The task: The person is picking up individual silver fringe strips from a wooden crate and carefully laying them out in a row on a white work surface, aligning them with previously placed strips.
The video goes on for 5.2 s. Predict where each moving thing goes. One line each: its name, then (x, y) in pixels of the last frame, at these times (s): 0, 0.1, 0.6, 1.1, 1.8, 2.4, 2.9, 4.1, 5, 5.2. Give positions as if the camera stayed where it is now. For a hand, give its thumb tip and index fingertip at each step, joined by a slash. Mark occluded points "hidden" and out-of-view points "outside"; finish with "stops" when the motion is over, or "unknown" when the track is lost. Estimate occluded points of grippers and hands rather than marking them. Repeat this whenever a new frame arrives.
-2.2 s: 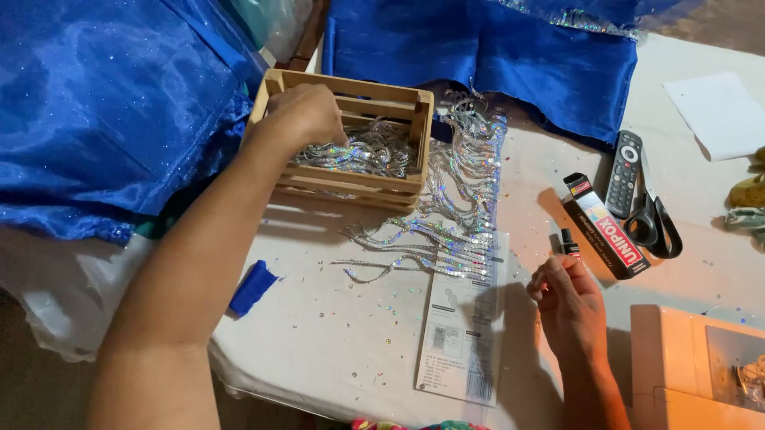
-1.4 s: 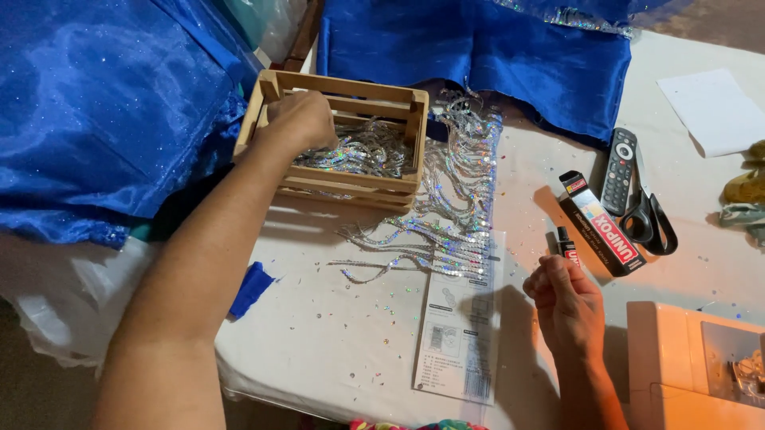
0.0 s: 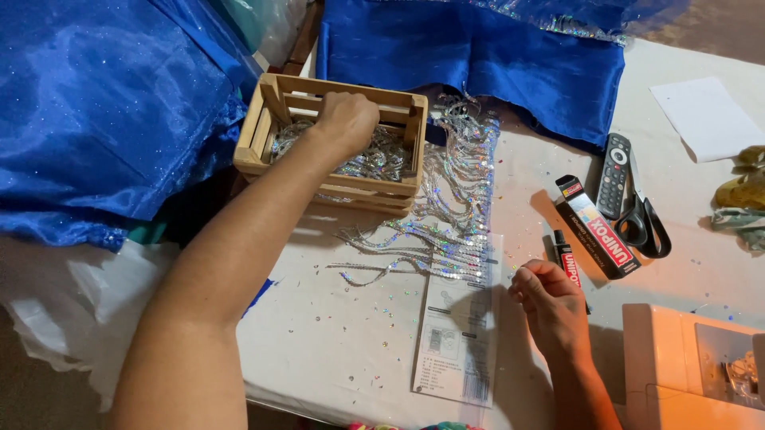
silver sequin fringe strip: hidden hidden (385, 109) (417, 181) (448, 285) (442, 289) (443, 291) (448, 287) (426, 277) (418, 274)
left hand: (347, 126)/(357, 138) (367, 133)/(365, 135) (375, 101)/(372, 110) (393, 170)/(397, 174) (461, 284)/(461, 288) (458, 298)/(457, 290) (472, 304)/(470, 296) (472, 304)/(472, 301) (420, 263)/(412, 256) (411, 256)/(401, 240)
right hand: (523, 273)/(522, 274) (535, 267)/(533, 289) (523, 272)/(524, 285) (554, 264)/(596, 235) (491, 297)/(479, 300) (486, 297)/(481, 299) (480, 304)/(476, 302) (489, 303)/(484, 297) (489, 289)/(492, 290) (490, 289)/(491, 289)

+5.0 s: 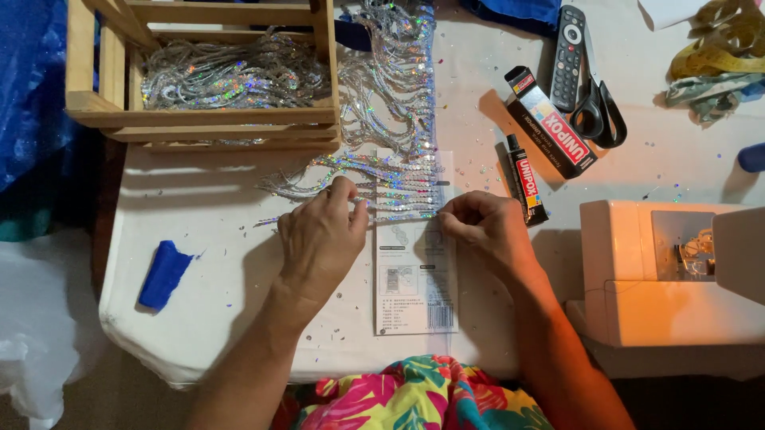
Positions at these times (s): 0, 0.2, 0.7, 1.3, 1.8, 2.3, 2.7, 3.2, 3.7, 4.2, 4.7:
silver sequin fringe strip: (371, 220) (361, 219) (350, 212) stops
left hand: (360, 206)/(351, 199) (349, 200)/(333, 183) (425, 231)/(421, 224) (429, 236)/(430, 213) (430, 235)/(430, 212) (429, 231)/(428, 212) (429, 232)/(421, 220) (430, 232)/(413, 229) stops
right hand: (442, 219)/(446, 219) (443, 218)/(444, 219) (441, 216)/(445, 217) (442, 215)/(445, 217) (459, 205)/(468, 197) (455, 213)/(463, 209) (450, 215)/(460, 214) (449, 215)/(458, 221) stops

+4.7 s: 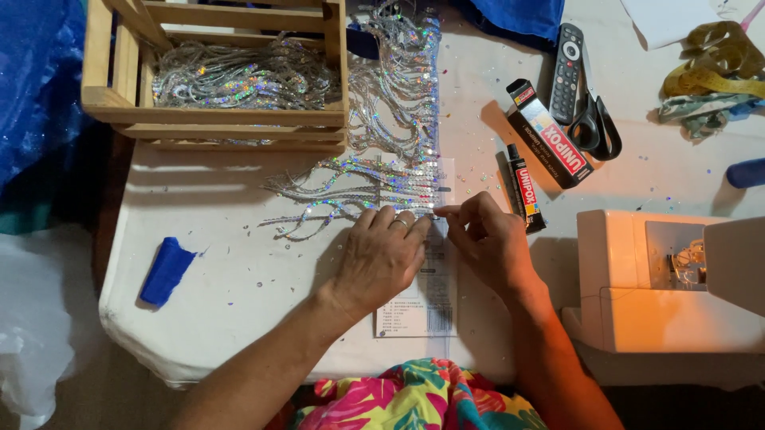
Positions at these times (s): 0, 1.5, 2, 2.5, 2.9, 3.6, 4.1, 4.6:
silver sequin fringe strip: (350, 217) (346, 217) (322, 221) hidden hidden hidden hidden hidden
left hand: (427, 239)/(417, 234) (423, 237)/(425, 220) (416, 232)/(420, 221) (209, 51)/(223, 60) (249, 53)/(264, 55) (279, 95)/(292, 90) (270, 109)/(286, 114) (263, 75)/(268, 79)
right hand: (452, 220)/(461, 229) (487, 193)/(507, 195) (489, 196)/(500, 190) (500, 190)/(505, 193) (514, 185)/(510, 184) (521, 197)/(505, 191) (500, 191)/(506, 188) (512, 191)/(524, 176)

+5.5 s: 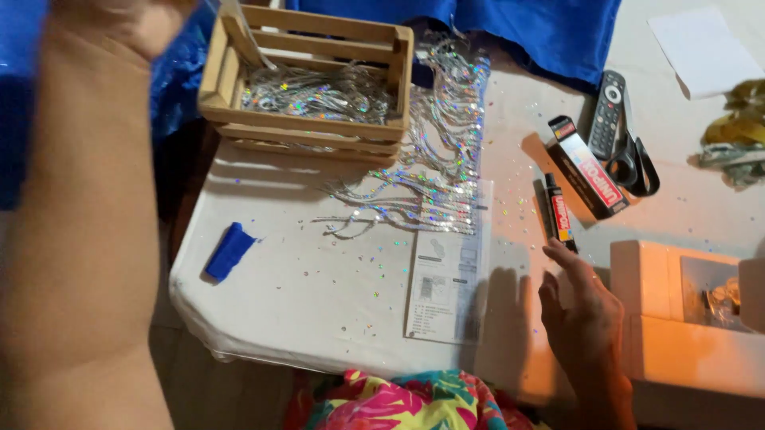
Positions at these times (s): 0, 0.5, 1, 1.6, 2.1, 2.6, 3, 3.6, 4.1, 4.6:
silver sequin fringe strip: (373, 210) (389, 279) (423, 274) (431, 251) (427, 250) (459, 256) (456, 248) (383, 226) stops
right hand: (557, 285)/(547, 258) (541, 299)/(557, 262) (475, 247)/(463, 242) (464, 252)/(460, 249) (511, 232)/(509, 227) (483, 254)/(477, 253) (483, 248)/(482, 251) (477, 239)/(481, 237) (493, 239)/(499, 231) (485, 247)/(493, 242)

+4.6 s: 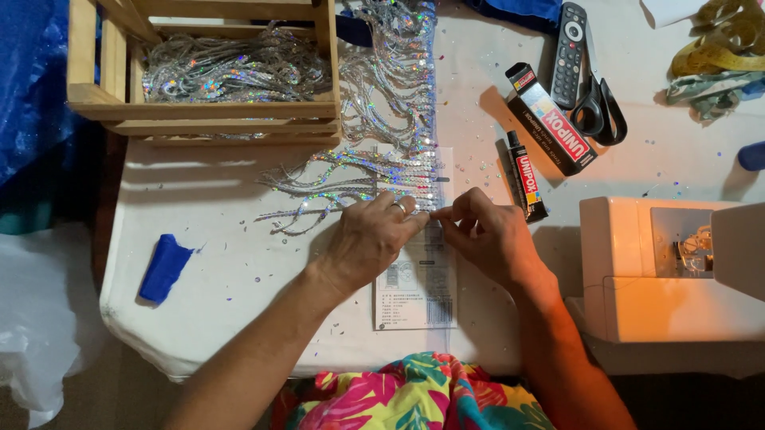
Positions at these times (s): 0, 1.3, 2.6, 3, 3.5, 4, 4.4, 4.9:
silver sequin fringe strip: hidden hidden (234, 65) (189, 40) (160, 4) (252, 64) (391, 236) (344, 289)
left hand: (402, 218)/(427, 217) (238, 208)/(237, 192) (223, 56)/(228, 59) (159, 11)/(161, 10) outside (202, 37)/(213, 30) (377, 247)/(382, 237) (296, 282)/(302, 277)
right hand: (449, 224)/(457, 220) (456, 233)/(437, 224) (465, 234)/(448, 229) (470, 224)/(463, 222) (473, 220)/(458, 215) (463, 220)/(479, 207) (437, 232)/(405, 254) (431, 261)/(416, 246)

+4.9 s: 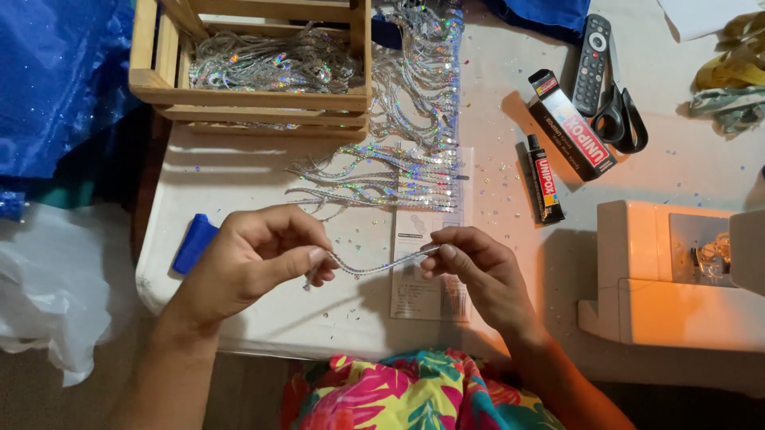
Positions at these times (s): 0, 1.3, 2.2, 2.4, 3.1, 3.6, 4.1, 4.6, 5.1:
silver sequin fringe strip: (365, 271) (401, 292) (366, 291) (354, 253) (401, 281) (419, 270) (390, 281) (397, 278) (405, 271)
left hand: (323, 257)/(328, 254) (402, 281)/(418, 279) (363, 296)/(380, 286) (330, 270)/(365, 262) (419, 258)/(420, 287) (424, 272)/(421, 262) (426, 274)/(431, 275) (438, 291)/(441, 291) (436, 285)/(441, 277)
right hand: (448, 252)/(433, 238) (420, 304)/(408, 313) (420, 288)/(414, 260) (431, 308)/(446, 238) (423, 335)/(422, 255) (472, 267)/(454, 243) (443, 289)/(439, 284) (446, 293)/(444, 287) (453, 284)/(470, 261)

